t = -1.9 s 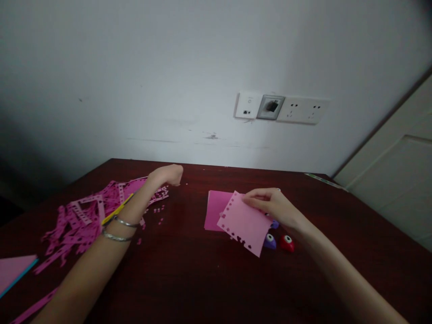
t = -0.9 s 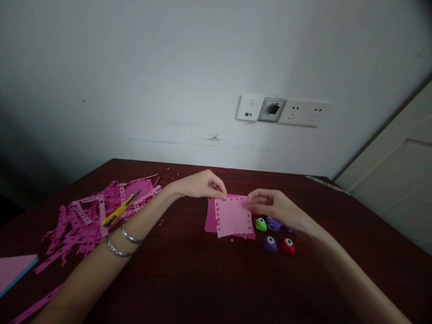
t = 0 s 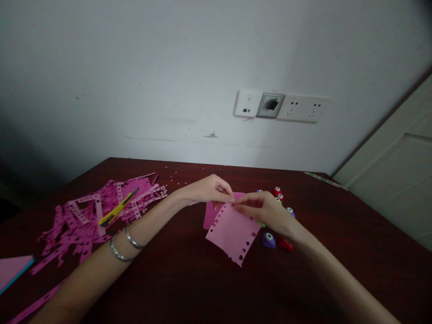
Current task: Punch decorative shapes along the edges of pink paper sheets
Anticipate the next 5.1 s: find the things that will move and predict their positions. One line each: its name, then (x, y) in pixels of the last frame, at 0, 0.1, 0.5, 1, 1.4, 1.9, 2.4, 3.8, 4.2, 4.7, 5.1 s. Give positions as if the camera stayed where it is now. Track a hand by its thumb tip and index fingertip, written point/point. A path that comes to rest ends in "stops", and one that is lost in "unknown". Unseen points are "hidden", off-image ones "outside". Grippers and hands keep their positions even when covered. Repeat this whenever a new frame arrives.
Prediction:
light pink paper square with punched edges: (234, 233) (234, 230) (237, 229) (236, 228) (238, 233) (239, 224) (238, 222) (234, 223) stops
left hand: (238, 203)/(233, 205) (238, 202)/(234, 204) (240, 200)/(235, 204) (240, 200)/(236, 202) (240, 200)/(236, 204) (192, 183)/(191, 185) unknown
right hand: (235, 208)/(233, 211) (235, 205)/(233, 210) (235, 203)/(234, 209) (235, 203)/(235, 209) (236, 205)/(235, 209) (239, 203)/(239, 207) (241, 202)/(239, 204) (246, 199)/(242, 202) (245, 202)/(240, 204) (242, 206)/(243, 207) (246, 204)/(245, 206)

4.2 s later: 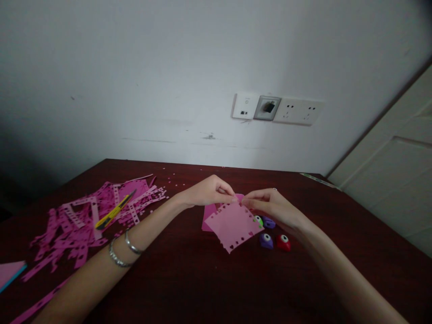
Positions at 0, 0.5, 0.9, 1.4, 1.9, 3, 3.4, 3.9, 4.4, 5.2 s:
light pink paper square with punched edges: (234, 225) (233, 226) (232, 226) (232, 226) (230, 223) (230, 191) (232, 191) (231, 184) (221, 180) (224, 214)
left hand: (239, 203)/(237, 205) (240, 204)/(236, 207) (239, 204)/(237, 207) (238, 203)/(236, 207) (235, 198)/(234, 200) (222, 173)/(223, 174) (222, 174)/(224, 172) (219, 177)/(219, 180) (211, 174)/(211, 177) (215, 207)/(213, 208)
right hand: (243, 203)/(239, 205) (241, 207)/(241, 209) (245, 206)/(243, 208) (241, 208)/(240, 210) (247, 207)/(242, 206) (243, 195)/(242, 196) (245, 192)/(242, 192) (252, 186)/(249, 183) (266, 179)/(261, 178) (262, 224)/(254, 223)

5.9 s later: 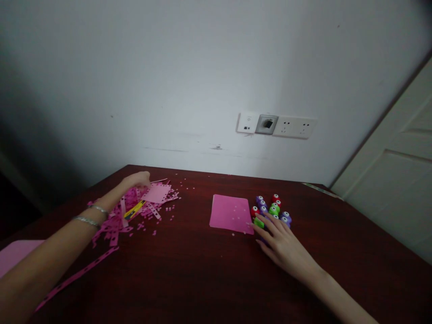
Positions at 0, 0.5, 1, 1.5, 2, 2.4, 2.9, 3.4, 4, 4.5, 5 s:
stack of dark pink paper sheets: (231, 214) (231, 214) (231, 213) (216, 206) (164, 170) (181, 167) (217, 165) (276, 164) (312, 196) (289, 248) (261, 237)
left hand: (161, 172)/(161, 170) (217, 201)/(218, 198) (222, 206)/(218, 199) (207, 197)/(209, 194) (160, 162)/(157, 160) (174, 168)/(178, 162) (196, 180)/(201, 174) (231, 241)/(234, 222) (224, 229)/(229, 213) (251, 228)/(254, 220) (215, 204)/(210, 205)
right hand: (262, 239)/(251, 225) (261, 229)/(253, 220) (262, 228)/(254, 219) (246, 206)/(243, 193) (178, 179)/(179, 178) (195, 169)/(196, 170) (228, 169)/(229, 172) (286, 173)/(289, 172) (326, 208)/(326, 201) (306, 246)/(303, 242) (280, 236)/(277, 234)

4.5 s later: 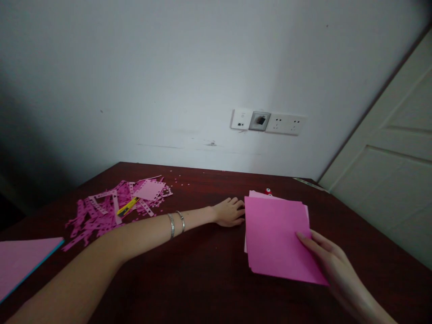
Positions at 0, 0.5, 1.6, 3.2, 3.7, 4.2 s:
stack of dark pink paper sheets: (279, 237) (253, 228) (235, 202) (221, 236) stops
plain light pink paper sheet: (22, 260) (22, 260) (22, 260) hidden outside (9, 214)
left hand: (243, 221)/(247, 213) (209, 199)/(204, 200) (219, 200)/(222, 194) unknown
right hand: (294, 234)/(291, 230) (270, 226)/(267, 224) (244, 206)/(245, 201) unknown

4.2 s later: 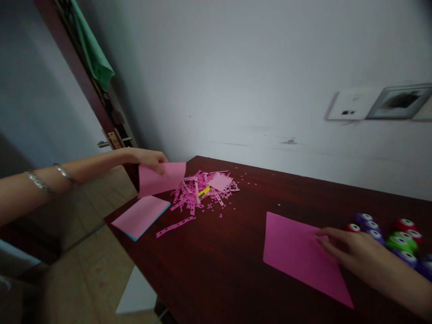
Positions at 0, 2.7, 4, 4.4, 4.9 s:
plain light pink paper sheet: (161, 177) (297, 248) (299, 244) (317, 217) (313, 219)
left hand: (166, 179)/(167, 178) (241, 204)/(241, 201) (296, 221)/(287, 209) (313, 199)/(310, 190) (297, 211)/(297, 209)

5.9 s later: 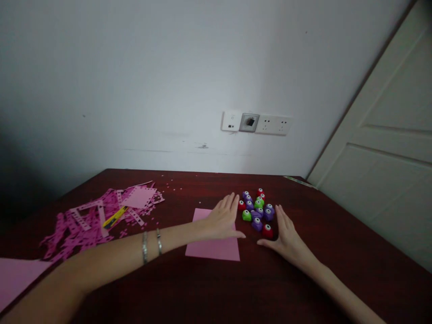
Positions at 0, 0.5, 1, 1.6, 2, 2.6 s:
bunch of colorful craft punches: (257, 212) (256, 200) (234, 184) (218, 177) (214, 178) (214, 178)
left hand: (244, 239)/(239, 197) (256, 219)/(252, 190) (232, 197)/(233, 179) (214, 187)/(216, 173) (228, 188)/(233, 184) (255, 201)/(255, 192)
right hand: (260, 237)/(276, 205) (252, 212)/(258, 186) (230, 194)/(237, 173) (215, 185)/(225, 167) (253, 177)/(253, 173) (274, 191)/(270, 188)

